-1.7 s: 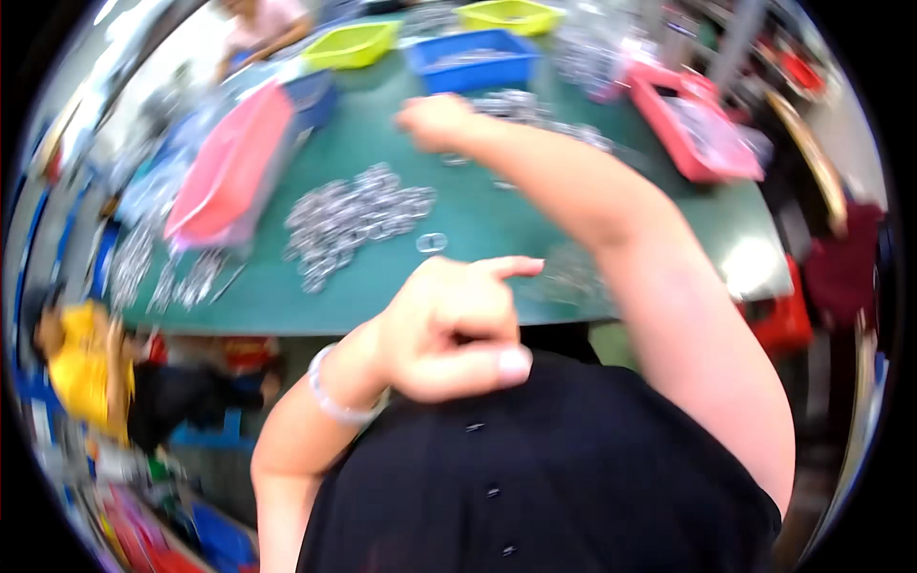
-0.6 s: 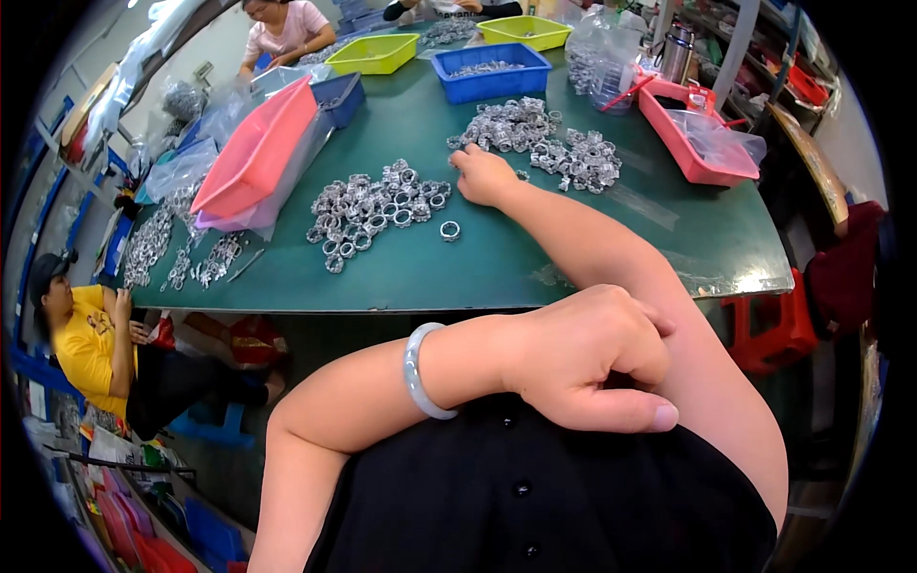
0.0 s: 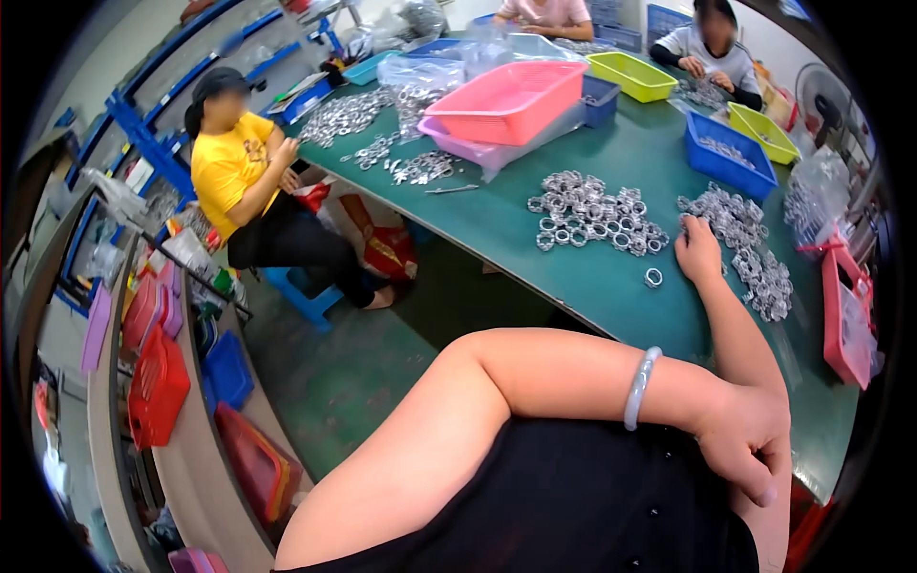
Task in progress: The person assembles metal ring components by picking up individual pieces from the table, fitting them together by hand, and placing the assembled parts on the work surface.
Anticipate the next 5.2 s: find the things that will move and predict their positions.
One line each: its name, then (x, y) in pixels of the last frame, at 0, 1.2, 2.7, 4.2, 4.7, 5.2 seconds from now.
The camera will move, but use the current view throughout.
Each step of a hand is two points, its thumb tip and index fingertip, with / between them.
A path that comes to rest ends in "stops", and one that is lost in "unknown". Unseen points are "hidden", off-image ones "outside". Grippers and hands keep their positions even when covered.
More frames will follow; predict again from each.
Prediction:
silver metal ring: (653, 276) (653, 276) hidden (659, 272) (668, 288) (669, 298)
silver metal ring: hidden hidden (701, 271) (703, 314) (701, 319) (697, 322)
left hand: (762, 497)/(748, 490) (686, 334)/(670, 360) (659, 273)/(664, 284) (646, 265)/(670, 265) (668, 304)/(672, 251) (666, 315)/(676, 256)
right hand: (682, 235)/(682, 220) (693, 260)/(694, 246) (695, 285)/(695, 278) (707, 322)/(704, 301) (705, 325)/(701, 307) (702, 327)/(699, 307)

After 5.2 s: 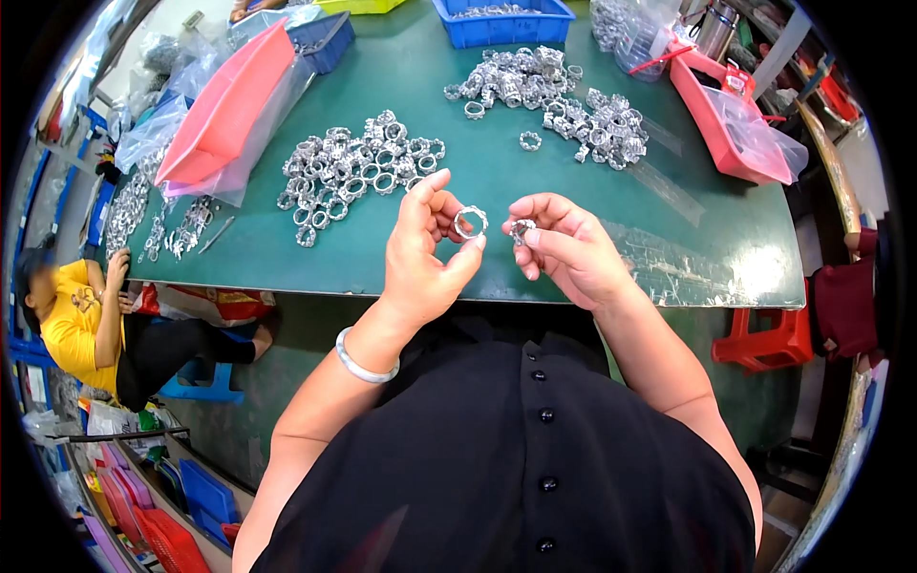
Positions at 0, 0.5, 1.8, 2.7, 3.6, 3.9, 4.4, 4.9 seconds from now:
silver metal ring: (470, 222) (472, 227) (475, 253) hidden (477, 164) (476, 165) hidden hidden
silver metal ring: (521, 231) (519, 225) (488, 234) (513, 138) (507, 152) (506, 154) (499, 140) (464, 149)
left hand: (477, 242)/(447, 172) (466, 227)/(478, 207) (472, 221)/(482, 228) (508, 142)/(516, 144) (514, 168)/(500, 151) (514, 170)/(499, 148) (500, 152)/(500, 145) (470, 150)/(472, 132)
right hand: (530, 233)/(517, 211) (527, 239)/(516, 201) (518, 239)/(520, 204) (523, 155)/(518, 102) (527, 163)/(513, 140) (527, 164)/(514, 140) (562, 122)/(558, 100) (556, 146)/(555, 124)

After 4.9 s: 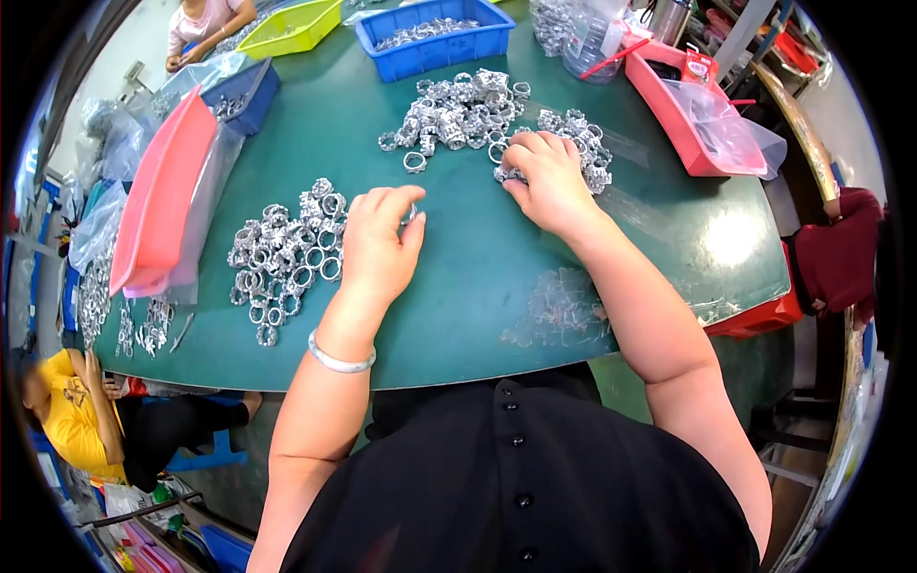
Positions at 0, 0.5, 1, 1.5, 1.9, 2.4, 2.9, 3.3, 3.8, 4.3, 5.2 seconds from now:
silver metal ring: (408, 215) (414, 236) hidden hidden hidden hidden hidden hidden hidden hidden hidden
silver metal ring: hidden (515, 177) (477, 194) (470, 198) (455, 187) (428, 212) hidden hidden hidden hidden hidden
silver metal ring: hidden (499, 177) (491, 193) (490, 194) (491, 193) (488, 192) (485, 211) (477, 214) (479, 208) (481, 216) (477, 206)
left hand: (416, 214)/(415, 194) (431, 224)/(417, 196) (472, 205)/(469, 193) (466, 213)/(466, 192) (443, 191)/(451, 167) (425, 183)/(450, 178) (481, 210)/(487, 221) (473, 208)/(474, 229) (469, 206)/(476, 220) (471, 213)/(478, 225) (466, 208)/(470, 216)
right hand: (511, 185)/(507, 160) (506, 185)/(507, 172) (484, 210)/(481, 179) (489, 209)/(484, 167) (490, 206)/(489, 167) (489, 206)/(488, 151) (492, 233)/(478, 183) (485, 235)/(474, 200) (486, 225)/(478, 195) (489, 232)/(483, 203) (486, 220)/(480, 192)

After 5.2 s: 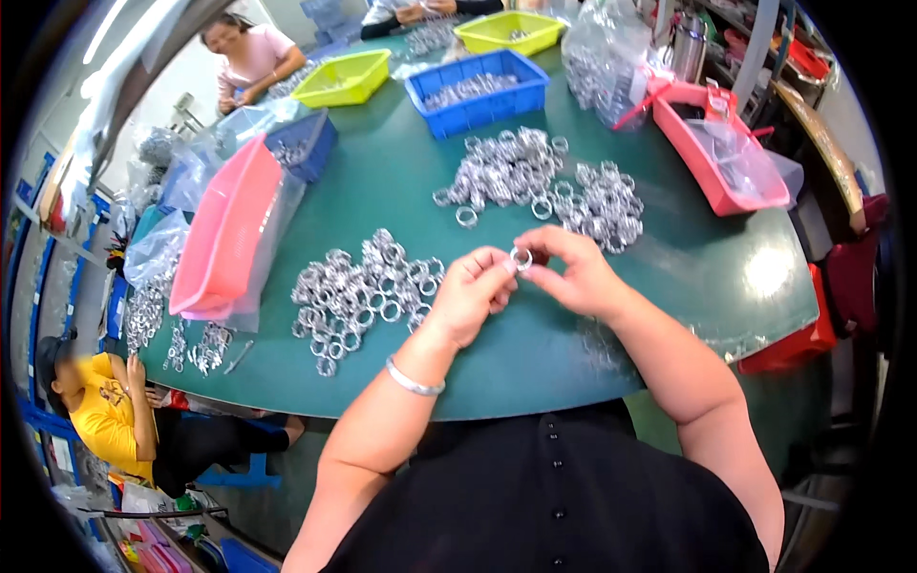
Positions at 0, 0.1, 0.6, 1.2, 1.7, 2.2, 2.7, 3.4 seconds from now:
silver metal ring: (520, 258) (517, 252) (518, 256) (520, 255) (504, 254) (486, 262) hidden hidden
silver metal ring: (542, 208) (542, 208) (542, 208) (542, 208) (542, 208) (542, 208) (517, 226) (501, 260)
left hand: (510, 260)/(514, 267) (504, 256)/(508, 263) (506, 263)/(512, 265) (509, 262)/(515, 262) (500, 256)/(516, 255) (472, 240)/(498, 238) (492, 241)/(502, 241) (492, 250)/(511, 248)
right hand: (528, 270)/(522, 246) (525, 265)/(519, 242) (526, 269)/(522, 245) (524, 270)/(527, 249) (536, 253)/(535, 227) (559, 215)/(556, 195) (528, 234)/(526, 209) (523, 270)/(521, 248)

